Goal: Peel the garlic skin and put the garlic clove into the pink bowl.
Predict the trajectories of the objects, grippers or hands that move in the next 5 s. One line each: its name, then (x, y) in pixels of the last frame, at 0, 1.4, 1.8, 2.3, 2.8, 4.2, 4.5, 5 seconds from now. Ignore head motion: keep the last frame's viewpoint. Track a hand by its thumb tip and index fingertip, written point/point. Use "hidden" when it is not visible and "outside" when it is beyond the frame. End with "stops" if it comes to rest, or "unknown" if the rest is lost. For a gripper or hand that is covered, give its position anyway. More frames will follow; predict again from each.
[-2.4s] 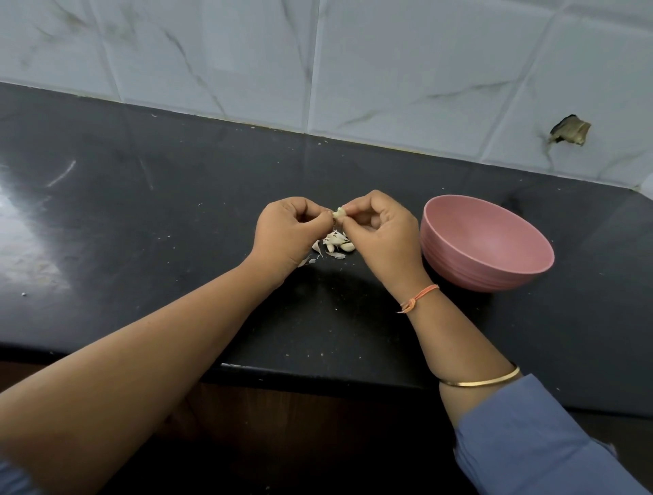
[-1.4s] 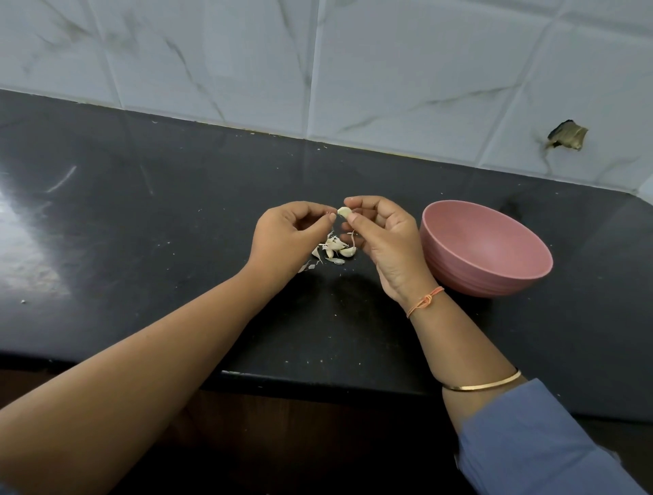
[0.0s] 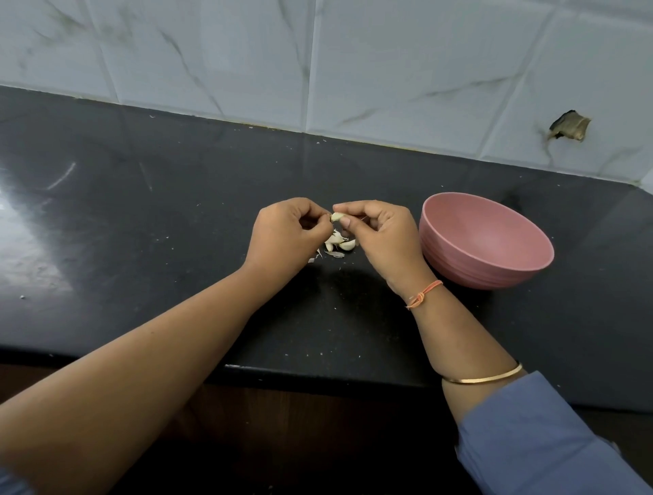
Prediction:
small garlic clove: (337, 216) (340, 210) (335, 213) (335, 210) (357, 198) (336, 212) (339, 208) (347, 203)
left hand: (325, 216)/(330, 222) (331, 209)/(339, 210) (329, 212)/(335, 211) (329, 208)/(334, 212) (318, 207)/(323, 218) (328, 208)/(334, 209) (323, 206)/(330, 210) (325, 206)/(329, 217)
right hand: (343, 218)/(335, 205) (344, 217)/(338, 203) (342, 217)/(334, 204) (338, 211)/(334, 203) (354, 199)/(348, 193) (339, 219)/(339, 209) (339, 212)/(339, 205) (348, 205)/(346, 198)

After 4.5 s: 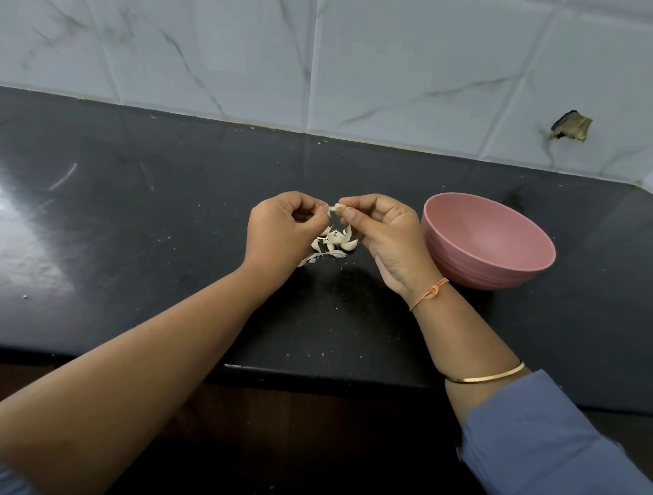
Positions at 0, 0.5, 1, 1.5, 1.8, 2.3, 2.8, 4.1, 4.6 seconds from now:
small garlic clove: (340, 208) (349, 203) (341, 209) (340, 210) (339, 211) (342, 211) (345, 208) (341, 215) (339, 224)
left hand: (324, 206)/(331, 210) (327, 206)/(330, 217) (334, 207)/(343, 206) (337, 209)/(343, 210) (334, 210)/(340, 211) (324, 204)/(330, 215) (326, 207)/(335, 193) (330, 217)/(342, 218) (318, 205)/(328, 208)
right hand: (340, 212)/(340, 205) (349, 205)/(347, 199) (345, 211)/(343, 207) (339, 220)/(341, 205) (339, 219)/(341, 203) (340, 216)/(339, 203) (350, 213)/(346, 200) (347, 215)/(343, 205) (336, 226)/(345, 205)

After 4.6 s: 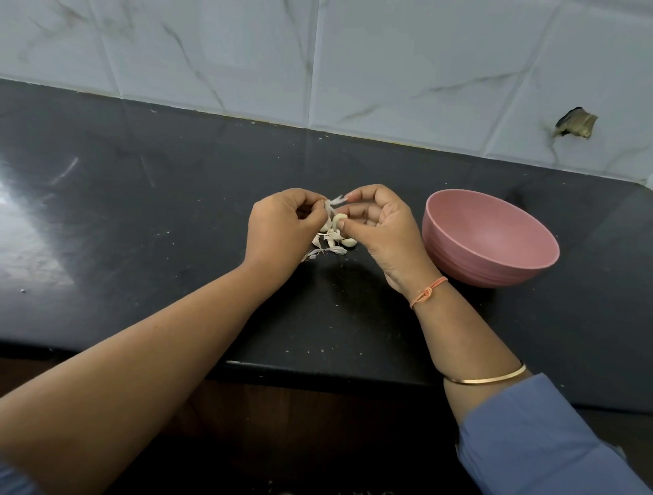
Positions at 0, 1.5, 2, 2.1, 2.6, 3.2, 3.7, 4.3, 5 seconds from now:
small garlic clove: (340, 220) (343, 213) (340, 213) (341, 212) (347, 209) (342, 211) (346, 209) (351, 206) (345, 208)
left hand: (319, 201)/(329, 204) (334, 211)/(341, 214) (335, 207)/(338, 214) (331, 206)/(336, 213) (334, 201)/(333, 220) (338, 214)/(341, 218) (323, 204)/(329, 210) (332, 207)/(326, 179) (339, 206)/(345, 203)
right hand: (336, 222)/(346, 201) (340, 217)/(341, 204) (340, 216)/(341, 203) (342, 214)/(342, 202) (347, 211)/(349, 200) (345, 215)/(349, 208) (348, 212)/(351, 200) (345, 217)/(346, 200) (338, 219)/(342, 199)

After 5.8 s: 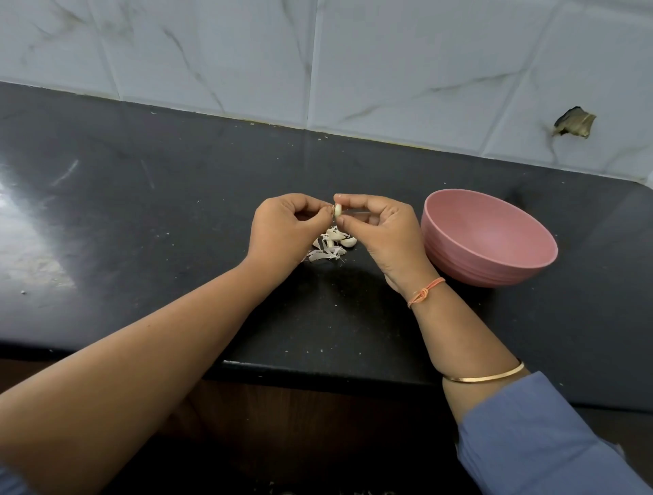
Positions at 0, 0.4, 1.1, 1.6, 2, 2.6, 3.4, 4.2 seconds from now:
small garlic clove: (338, 210) (343, 206) (341, 210) (347, 206) (349, 211) (355, 214) (362, 218) hidden
left hand: (331, 206)/(336, 211) (331, 194)/(324, 219) (333, 208)/(341, 210) (338, 202)/(340, 199) (315, 192)/(316, 185) (320, 193)/(321, 186) (315, 192)/(318, 188) (312, 189)/(316, 187)
right hand: (335, 219)/(335, 196) (340, 215)/(340, 196) (337, 219)/(339, 200) (340, 212)/(347, 204) (351, 209)/(344, 206) (355, 196)/(350, 219) (378, 190)/(345, 217) (364, 205)/(353, 218)

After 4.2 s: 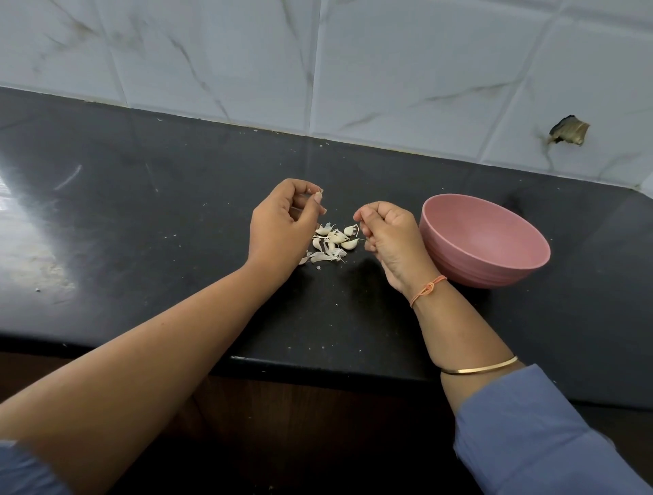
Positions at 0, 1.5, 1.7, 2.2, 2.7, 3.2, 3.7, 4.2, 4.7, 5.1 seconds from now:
small garlic clove: hidden (362, 213) (362, 210) (344, 217) (344, 218) hidden hidden hidden hidden hidden
left hand: (315, 193)/(318, 191) (313, 193)/(317, 191) (313, 192)/(317, 191) (346, 211)/(329, 180) (331, 202)/(314, 189) (315, 192)/(310, 182) (315, 201)/(308, 193) (314, 208)/(312, 200) (312, 209)/(313, 200) (323, 210)/(318, 203)
right hand: (364, 209)/(353, 221) (361, 208)/(350, 201) (360, 210)/(349, 197) (340, 219)/(356, 201) (339, 227)/(349, 208) (346, 208)/(346, 222) (463, 178)/(465, 175) (452, 227)/(450, 223) (388, 171)/(372, 170) (356, 242)/(341, 238)

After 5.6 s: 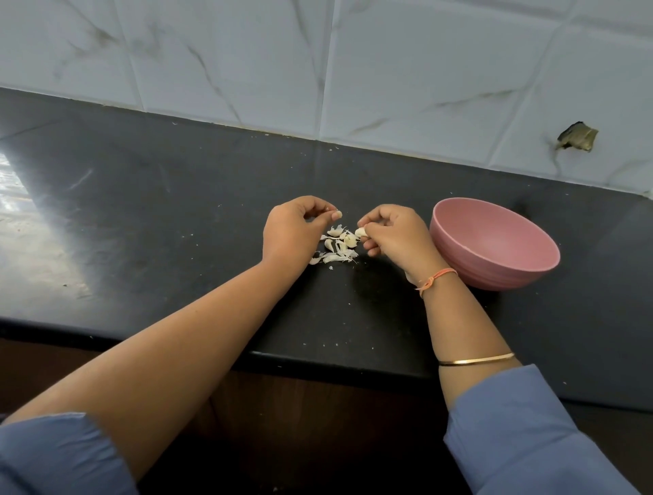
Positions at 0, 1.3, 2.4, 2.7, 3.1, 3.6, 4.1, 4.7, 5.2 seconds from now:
plump garlic clove: (361, 234) (357, 216) (358, 209) (369, 201) (367, 210) (367, 215) (363, 219) (376, 199) (372, 211)
left hand: (337, 208)/(337, 211) (350, 218)/(358, 218) (350, 207)/(356, 211) (350, 202)/(352, 210) (359, 204)/(352, 223) (360, 210)/(366, 209) (357, 211)/(362, 217) (345, 215)/(348, 221) (360, 208)/(365, 210)
right hand: (368, 226)/(359, 226) (363, 213)/(355, 210) (356, 215)/(358, 203) (366, 209)/(366, 195) (364, 217)/(364, 204) (364, 218)/(363, 208) (362, 222)/(359, 213) (374, 205)/(368, 195) (370, 210)/(372, 205)

